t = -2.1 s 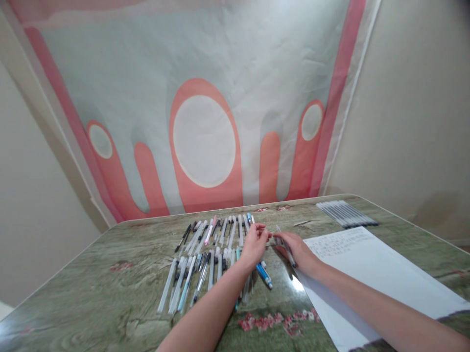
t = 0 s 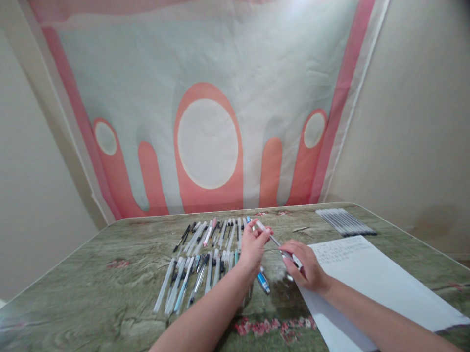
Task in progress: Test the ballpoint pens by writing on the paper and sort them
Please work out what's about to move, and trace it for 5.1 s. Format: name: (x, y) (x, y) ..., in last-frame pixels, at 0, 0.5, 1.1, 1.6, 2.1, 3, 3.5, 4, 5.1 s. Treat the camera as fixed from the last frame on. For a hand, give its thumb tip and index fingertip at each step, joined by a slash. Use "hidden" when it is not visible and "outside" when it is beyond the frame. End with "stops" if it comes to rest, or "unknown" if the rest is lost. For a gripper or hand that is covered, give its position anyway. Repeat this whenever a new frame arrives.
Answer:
translucent white pen: (279, 245) (281, 248) (281, 248) (281, 249) (281, 249) (294, 219) hidden hidden hidden
left hand: (272, 231)/(259, 222) (277, 234)/(264, 223) (278, 235)/(264, 224) (277, 235)/(264, 224) (278, 235)/(265, 224) (293, 254)/(281, 227) (318, 310)/(311, 292) (314, 313)/(306, 293) (244, 249)/(247, 245)
right hand: (286, 260)/(279, 251) (291, 261)/(282, 258) (292, 263)/(283, 259) (292, 262)/(283, 258) (291, 264)/(282, 260) (302, 227)/(304, 230) (331, 225)/(335, 229) (310, 221)/(312, 221) (259, 275)/(262, 265)

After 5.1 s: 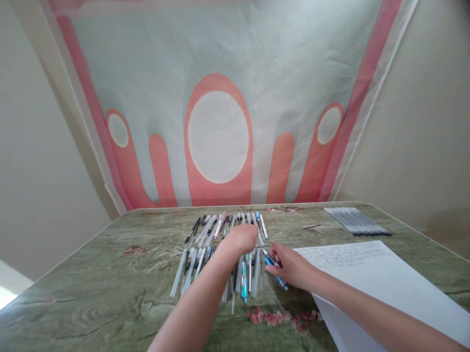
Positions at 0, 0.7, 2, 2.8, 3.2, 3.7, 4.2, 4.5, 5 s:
blue pen barrel: (275, 272) (285, 261) (286, 253) (281, 254) (278, 254) (292, 269) (283, 259) (283, 260) (283, 249)
gray pen grip section with white tip: (267, 255) (278, 256) (283, 249) stops
thin ink refill: hidden hidden hidden hidden (273, 290) (276, 242) (265, 219) stops
left hand: (256, 242)/(259, 239) (260, 249)/(260, 246) (262, 255)/(262, 249) (261, 245)/(256, 243) (260, 245)/(256, 244) (278, 246)/(276, 253) (270, 221)/(271, 223) (268, 218)/(272, 219) (272, 217)/(276, 217)
right hand: (270, 268)/(273, 258) (282, 266)/(282, 259) (286, 255)/(285, 250) (270, 269)/(265, 273) (275, 281)/(279, 285) (283, 258)/(275, 257) (285, 263)/(285, 262) (285, 262)/(281, 257) (282, 255)/(281, 255)

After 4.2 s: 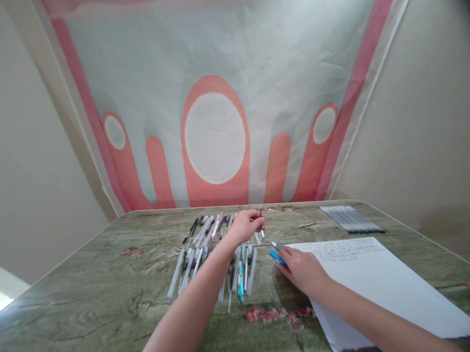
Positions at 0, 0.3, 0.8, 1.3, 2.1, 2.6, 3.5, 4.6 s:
blue pen barrel: (278, 258) (278, 259) (277, 248) (279, 242) (282, 242) (283, 241) (285, 239) (282, 246)
thin ink refill: (261, 219) (260, 218) (264, 217) (275, 223) (278, 225) (278, 224) (281, 223) (274, 230)
left hand: (265, 221)/(266, 223) (263, 219)/(267, 219) (268, 217)/(271, 217) (281, 225)/(283, 228) (284, 229)/(286, 234) (284, 230)/(288, 231) (267, 244)/(272, 243) (267, 217)/(265, 213)
right hand: (281, 262)/(281, 261) (281, 261)/(276, 256) (277, 254)/(276, 255) (281, 249)/(278, 249) (282, 249)/(280, 249) (283, 248)/(280, 246) (285, 245)/(282, 242) (282, 252)/(282, 254)

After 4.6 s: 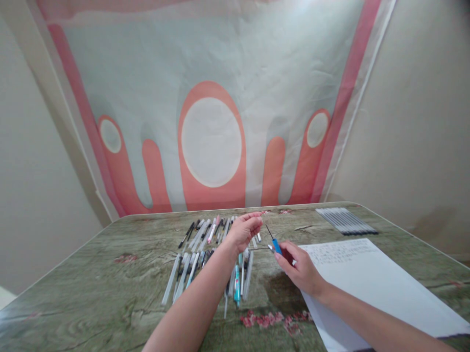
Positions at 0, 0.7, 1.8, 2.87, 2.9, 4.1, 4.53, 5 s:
blue pen barrel: (278, 248) (277, 248) (279, 246) (282, 239) (282, 239) (284, 250) stops
gray pen grip section with white tip: (272, 250) (273, 250) (272, 250) (278, 254) (278, 254) (312, 208) (305, 214) (292, 224)
thin ink refill: (269, 233) (269, 232) (273, 233) (276, 226) (276, 225) (296, 230) (294, 232) hidden
left hand: (263, 220)/(261, 215) (265, 220)/(264, 216) (275, 226)/(273, 226) (285, 239)/(284, 234) (286, 240)/(285, 236) (292, 250)/(291, 247) (292, 249)/(291, 248) (291, 245)/(292, 246)
right hand: (277, 255)/(278, 257) (278, 256)/(278, 258) (279, 253)/(276, 252) (279, 247)/(281, 245) (280, 247)/(282, 244) (311, 212)/(309, 210) (305, 216)/(302, 214) (293, 229)/(289, 223)

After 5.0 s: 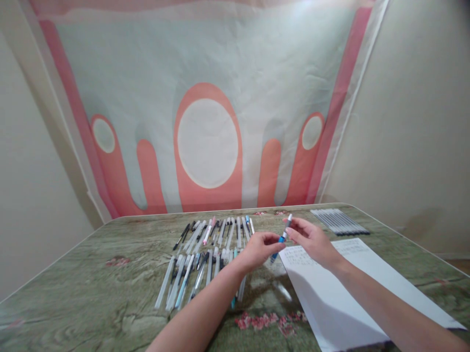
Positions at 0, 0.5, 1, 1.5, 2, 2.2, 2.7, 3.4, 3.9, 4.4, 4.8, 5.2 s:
blue pen barrel: (278, 249) (275, 237) (273, 238) (275, 242) (274, 242) (274, 241) (274, 237) (271, 236) (271, 238) (272, 239) (273, 238) (267, 237)
gray pen grip section with white tip: (287, 225) (289, 225) (292, 231) (292, 237) (291, 239) (291, 239) (287, 236) (285, 233) (285, 236) (285, 236) (288, 233) (259, 219)
left hand: (286, 246)/(287, 247) (282, 239)/(285, 238) (280, 240)/(283, 238) (280, 244)/(282, 244) (277, 244)/(279, 242) (277, 244)/(278, 242) (276, 241)/(278, 238) (274, 241)/(275, 237) (275, 241)/(277, 237) (275, 242)/(278, 239) (278, 241)/(279, 237) (265, 225)/(270, 229)
right hand: (288, 230)/(284, 224) (287, 230)/(284, 229) (287, 234)/(286, 236) (290, 241)/(286, 239) (286, 241)/(283, 242) (286, 239)/(286, 246) (288, 236)/(288, 242) (287, 238)/(285, 234) (289, 235)/(290, 240) (289, 236)/(288, 238) (289, 233)/(287, 234) (280, 258)/(273, 239)

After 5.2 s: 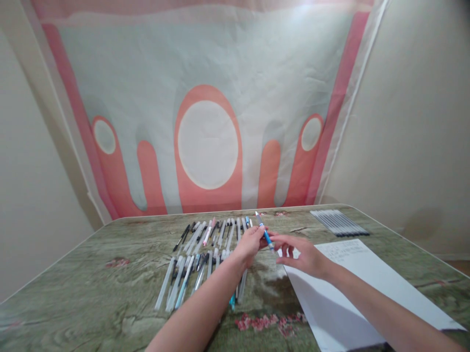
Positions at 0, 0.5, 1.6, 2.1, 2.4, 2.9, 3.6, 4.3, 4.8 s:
blue pen barrel: (267, 238) (272, 239) (367, 243) (378, 250) (376, 248) (376, 249) (376, 248) (374, 248) hidden
gray pen grip section with white tip: (259, 220) (267, 226) (335, 241) (355, 255) (355, 252) (356, 254) (357, 255) (357, 254) hidden
left hand: (265, 226)/(270, 230) (270, 231)/(276, 234) (328, 313)/(322, 284) (328, 313)/(321, 282) unknown
right hand: (280, 259)/(273, 240) (279, 256)/(269, 246) (341, 237)/(332, 237) (352, 251)/(354, 255) (352, 251)/(354, 256) stops

